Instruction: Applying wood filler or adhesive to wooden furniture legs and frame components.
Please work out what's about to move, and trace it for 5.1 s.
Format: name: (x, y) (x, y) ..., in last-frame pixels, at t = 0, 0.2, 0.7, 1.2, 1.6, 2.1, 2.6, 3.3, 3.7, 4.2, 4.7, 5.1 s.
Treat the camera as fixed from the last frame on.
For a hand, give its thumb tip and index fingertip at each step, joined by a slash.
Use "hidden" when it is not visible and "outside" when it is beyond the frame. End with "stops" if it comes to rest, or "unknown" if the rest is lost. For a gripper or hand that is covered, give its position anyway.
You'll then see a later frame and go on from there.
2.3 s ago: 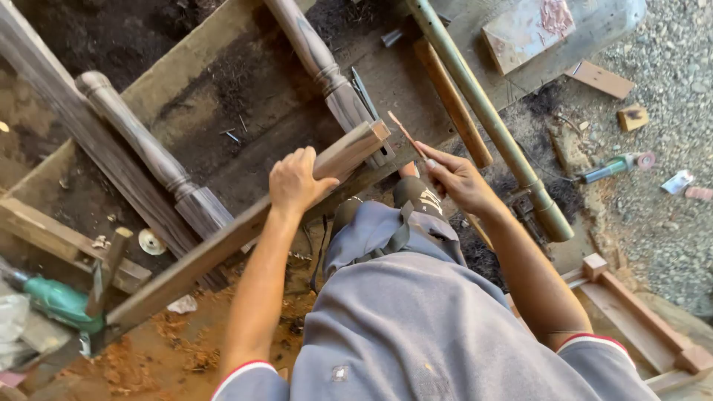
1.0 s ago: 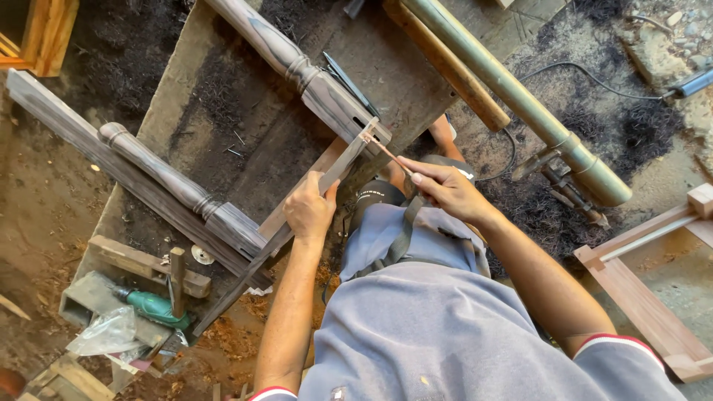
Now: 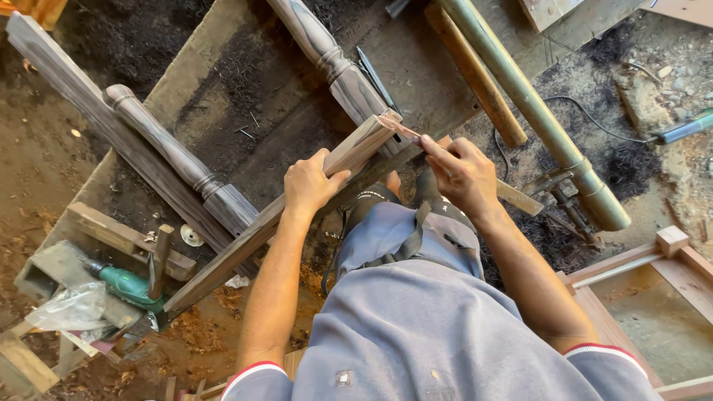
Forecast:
dark-grained wooden rail with tenon: (276, 214) (275, 216) (270, 225) (270, 225) (270, 225) (268, 221) (267, 225) (283, 209) stops
thin wooden applicator stick: (462, 167) (465, 165) (447, 156) (448, 165) (458, 163) (583, 119) (599, 31) (463, 186) (426, 184) (428, 178) (431, 183) (439, 184)
right hand: (430, 161)/(421, 139) (430, 151)/(422, 133) (424, 153)/(418, 132) (422, 162)/(414, 141) (426, 156)/(421, 141) (564, 87)/(557, 76) (589, 11)/outside (462, 178)/(450, 162) (424, 179)/(412, 164) (424, 176)/(413, 160) (426, 181)/(414, 166) (431, 185)/(418, 169)

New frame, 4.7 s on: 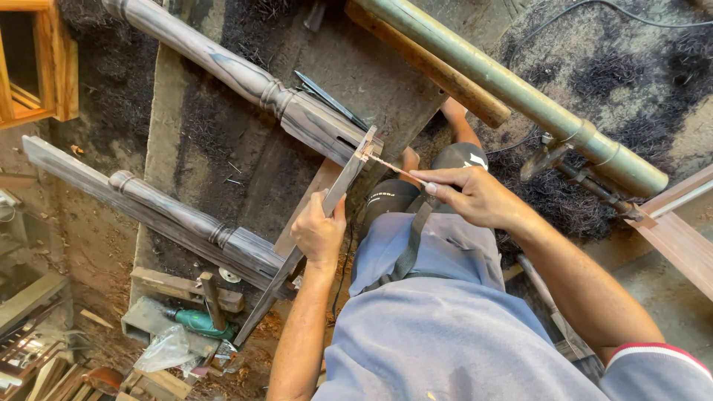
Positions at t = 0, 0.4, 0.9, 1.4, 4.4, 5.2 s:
dark-grained wooden rail with tenon: (301, 245) (301, 246) (299, 240) (298, 239) (274, 205) (270, 232)
thin wooden applicator stick: (435, 187) (446, 184) (475, 190) (448, 184) outside outside
left hand: (342, 194)/(325, 193) (342, 194)/(326, 196) (344, 196)/(325, 194) (341, 194)/(324, 198) (246, 252)/(259, 245) (258, 246)/(277, 248)
right hand: (428, 188)/(412, 174) (437, 188)/(420, 173) (436, 180)/(427, 162) (439, 178)/(424, 178) outside outside

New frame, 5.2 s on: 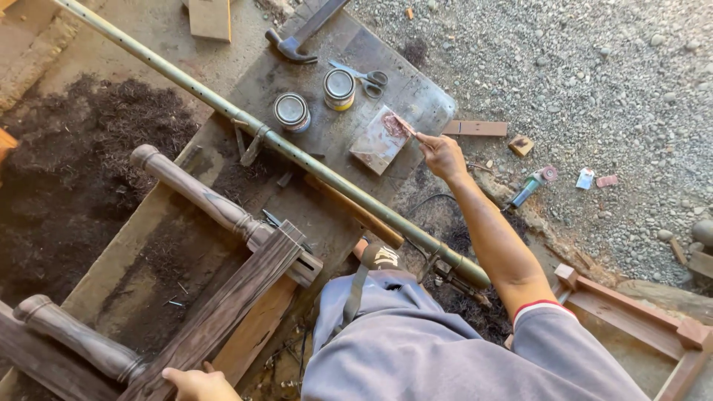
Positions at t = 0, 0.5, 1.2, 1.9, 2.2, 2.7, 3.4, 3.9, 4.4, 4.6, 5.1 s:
dark-grained wooden rail with tenon: (180, 359) (186, 339) (165, 368) (187, 362) stops
thin wooden applicator stick: (437, 148) (429, 155) (390, 169) (369, 198) (358, 192) (359, 192) (367, 198) (370, 205) (355, 188) (355, 187) (359, 195)
left hand: (161, 377)/(182, 383) (223, 331)/(196, 316) (273, 291)/(252, 257) (275, 290)/(261, 258) (273, 294)/(263, 258) (275, 294)/(263, 259) (276, 293)/(263, 260) (279, 294)/(263, 258) (275, 294)/(261, 260) stops
right hand: (420, 145)/(418, 132) (418, 145)/(412, 141) (367, 175)/(355, 171) (340, 214)/(333, 216) (337, 216)/(324, 214) (335, 214)/(323, 211) (348, 228)/(335, 227) (353, 229)/(336, 231) (334, 215)/(321, 219) (335, 213)/(321, 215) (338, 217)/(323, 214)

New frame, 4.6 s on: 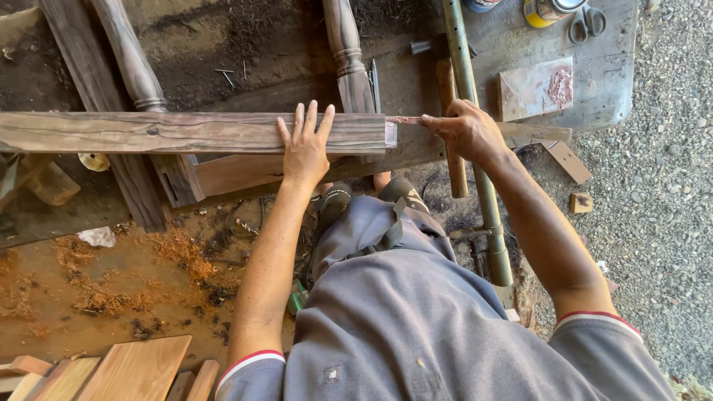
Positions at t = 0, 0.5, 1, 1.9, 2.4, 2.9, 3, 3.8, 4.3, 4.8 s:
dark-grained wooden rail with tenon: (194, 133) (192, 132) (193, 131) (200, 130) (202, 129) (201, 128) (201, 128) (205, 126) (216, 125) (244, 124)
thin wooden applicator stick: (479, 127) (474, 138) (481, 157) (455, 175) (474, 175) (498, 162) (497, 165) (569, 162) (560, 151) (568, 179)
left hand: (311, 146)/(330, 105) (308, 144)/(329, 106) (312, 143)/(329, 104) (316, 148)/(334, 108) (317, 150)/(333, 104) (318, 150)/(334, 105) (317, 149)/(335, 106) (314, 147)/(329, 110) (315, 143)/(326, 105) (344, 153)/(343, 100)
right hand: (434, 131)/(423, 121) (434, 138)/(425, 122) (435, 158)/(423, 143) (432, 166)/(427, 146) (453, 164)/(442, 159) (444, 156)/(436, 141) (444, 162)/(436, 145) (558, 145)/(572, 128) (546, 134)/(562, 116) (569, 152)/(565, 137)

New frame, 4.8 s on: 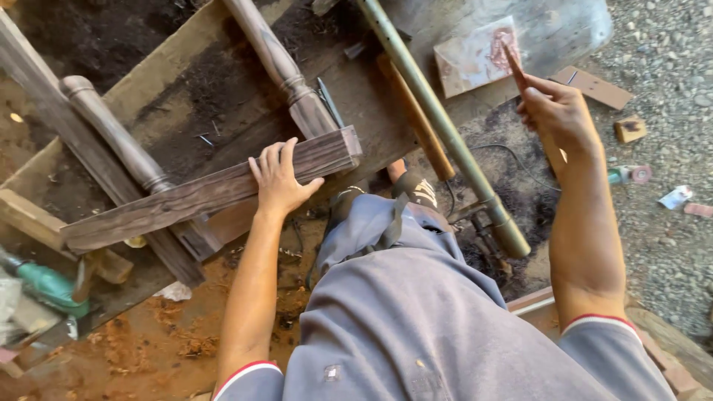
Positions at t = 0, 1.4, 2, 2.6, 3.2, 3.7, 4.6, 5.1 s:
dark-grained wooden rail with tenon: (212, 192) (209, 182) (206, 175) (203, 167) (219, 150) (215, 148) (225, 146) (223, 165)
thin wooden applicator stick: (537, 117) (358, 189) (361, 188) (375, 201) (381, 192) (365, 182) (373, 189) (371, 197)
left hand: (311, 178)/(286, 135) (291, 147)/(271, 143) (289, 149)/(270, 144) (286, 144)/(264, 134) (276, 160)/(273, 98) (267, 154)/(277, 101) (284, 151)/(283, 100) (296, 172)/(272, 130)
right hand: (523, 90)/(517, 75) (347, 176)/(348, 155) (352, 180)/(347, 162) (358, 196)/(350, 176) (375, 175)/(364, 160) (350, 173)/(352, 151) (364, 181)/(362, 159) (363, 191)/(360, 170)

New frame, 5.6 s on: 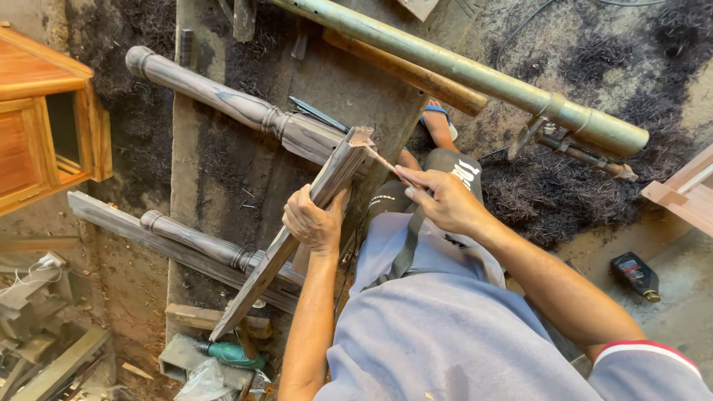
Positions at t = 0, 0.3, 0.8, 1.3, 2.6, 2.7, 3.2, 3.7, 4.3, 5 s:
dark-grained wooden rail with tenon: (290, 234) (292, 226) (289, 221) (285, 225) (261, 279) (244, 295) (257, 282) (276, 267) (268, 243) (268, 243)
thin wooden applicator stick: (423, 192) (444, 179) (435, 172) (429, 168) (458, 193) (448, 200) (442, 192) (465, 179) (492, 166) (439, 184)
dark-grained wooden rail with tenon: (173, 250) (173, 250) (173, 250) (173, 250) (173, 250) (173, 250) (173, 250) (173, 250) (186, 319) (188, 320)
left hand: (343, 187)/(305, 186) (345, 189)/(304, 175) (329, 197)/(311, 152) (334, 193)/(312, 151) (288, 269)/(252, 255) (275, 272)/(235, 261) (271, 255)/(245, 270) (291, 250)/(273, 264) (264, 246)/(249, 264) (291, 258)/(255, 258)
right hand: (408, 194)/(397, 169) (432, 182)/(421, 162) (418, 172)/(406, 153) (415, 168)/(404, 150) (428, 184)/(425, 162) (420, 190)/(418, 165) (424, 184)/(417, 165) (445, 181)/(442, 162) (465, 160)/(463, 141) (421, 180)/(416, 162)

